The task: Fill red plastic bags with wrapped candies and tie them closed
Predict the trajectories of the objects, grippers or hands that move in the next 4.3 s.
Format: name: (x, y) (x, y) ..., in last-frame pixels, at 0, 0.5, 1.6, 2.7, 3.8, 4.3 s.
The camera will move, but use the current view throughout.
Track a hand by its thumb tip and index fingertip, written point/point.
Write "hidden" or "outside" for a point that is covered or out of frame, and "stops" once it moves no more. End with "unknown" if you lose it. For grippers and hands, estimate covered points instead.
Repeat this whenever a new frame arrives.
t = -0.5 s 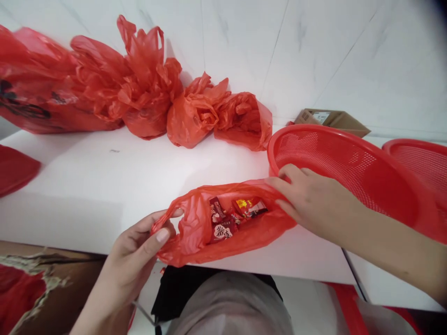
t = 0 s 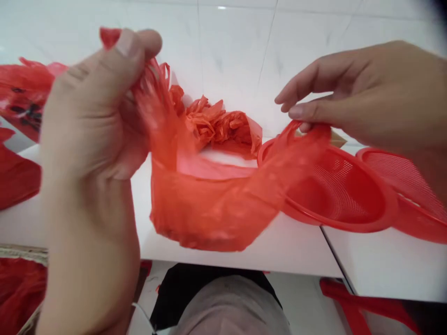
red plastic bag with candies: (221, 197) (223, 169) (193, 190) (201, 194) (209, 188) (213, 186)

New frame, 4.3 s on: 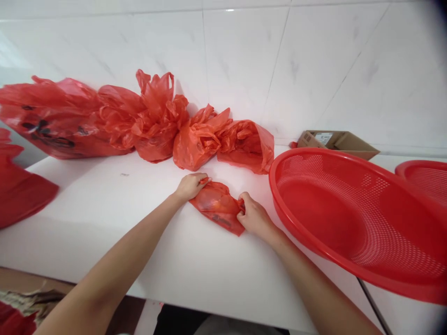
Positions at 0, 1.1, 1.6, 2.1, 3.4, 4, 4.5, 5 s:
red plastic bag with candies: (218, 207) (211, 209) (211, 213) (211, 209) (211, 212) (197, 211) (193, 219) (128, 169)
left hand: (209, 178)/(204, 187) (201, 168)/(199, 180) (206, 183)/(205, 187) (203, 177)/(202, 180) (205, 179)/(202, 180) (181, 169)/(178, 174) (182, 203)/(189, 203) (103, 157)/(106, 151)
right hand: (244, 215)/(239, 206) (232, 213)/(242, 228) (223, 225)/(225, 219) (218, 220)/(231, 221) (225, 216)/(225, 224) (213, 241)/(226, 253) (230, 227)/(229, 240) (227, 219)/(229, 227)

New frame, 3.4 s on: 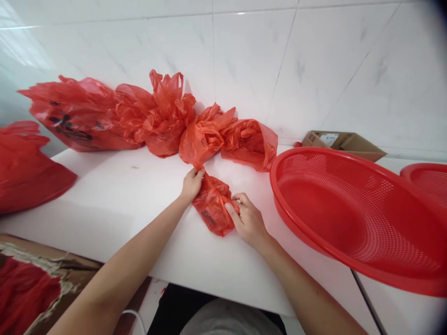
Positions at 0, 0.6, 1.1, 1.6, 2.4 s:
red plastic bag with candies: (214, 204) (202, 201) (196, 207) (136, 161) (123, 168)
left hand: (210, 174)/(206, 174) (187, 163)/(184, 168) (188, 193)/(194, 194) (119, 148)/(122, 143) (132, 154)/(132, 150)
right hand: (226, 206)/(226, 215) (214, 227)/(226, 240) (230, 215)/(229, 228) (228, 209)/(229, 217) (225, 208)/(226, 209)

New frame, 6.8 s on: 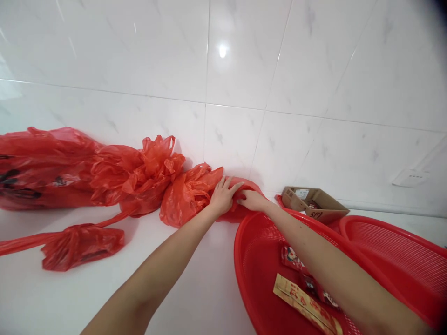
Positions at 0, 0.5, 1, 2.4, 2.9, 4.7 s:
red plastic bag: (243, 197) (254, 182) (269, 203) (197, 307) outside outside
left hand: (230, 196)/(241, 183) (237, 194)/(240, 187) (245, 181)/(254, 182) (168, 283)/(170, 257) (161, 302)/(157, 309) outside/(170, 321)
right hand: (235, 200)/(237, 198) (263, 161)/(266, 175) (302, 142)/(318, 169) outside outside (302, 291)/(294, 277)

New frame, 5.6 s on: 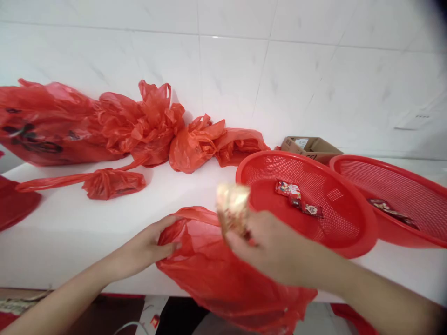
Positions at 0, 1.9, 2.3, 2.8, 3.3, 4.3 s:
red plastic bag: (230, 274) (221, 258) (215, 264) (216, 258) (214, 255) (222, 252)
long yellow snack packet: (234, 210) (208, 235) stops
small dark candy with red edges: (295, 202) (268, 184) (226, 227) (216, 245) (219, 239) (196, 238)
left hand: (185, 239)/(195, 219) (172, 252)/(185, 219) (177, 253)/(191, 216) (183, 252)/(195, 218) (182, 252)/(196, 217) (190, 240)/(188, 250)
right hand: (234, 228)/(233, 232) (263, 190)/(261, 191) (224, 228)/(226, 236) (220, 235)/(219, 241) (224, 228)/(223, 241) (196, 245)/(192, 247)

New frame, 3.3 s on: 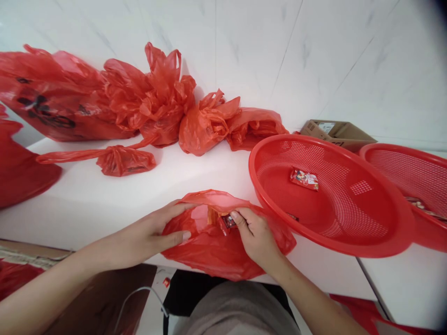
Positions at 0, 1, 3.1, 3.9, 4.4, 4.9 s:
red plastic bag: (223, 238) (231, 236) (225, 225) (218, 224) (219, 223) (226, 223)
small dark candy with red edges: (228, 222) (204, 220) (228, 203) (225, 200) (228, 206) (210, 213)
maroon candy packet with white label: (293, 218) hidden (296, 177) (211, 209) stops
left hand: (191, 232)/(205, 199) (199, 222)/(196, 231) (186, 228)/(197, 198) (183, 221)/(197, 190) (189, 216)/(200, 193) (205, 208)/(201, 220)
right hand: (234, 213)/(232, 225) (205, 227)/(200, 229) (308, 165)/(289, 188) (226, 199)/(220, 197) (218, 211)/(216, 197) (215, 205)/(218, 216)

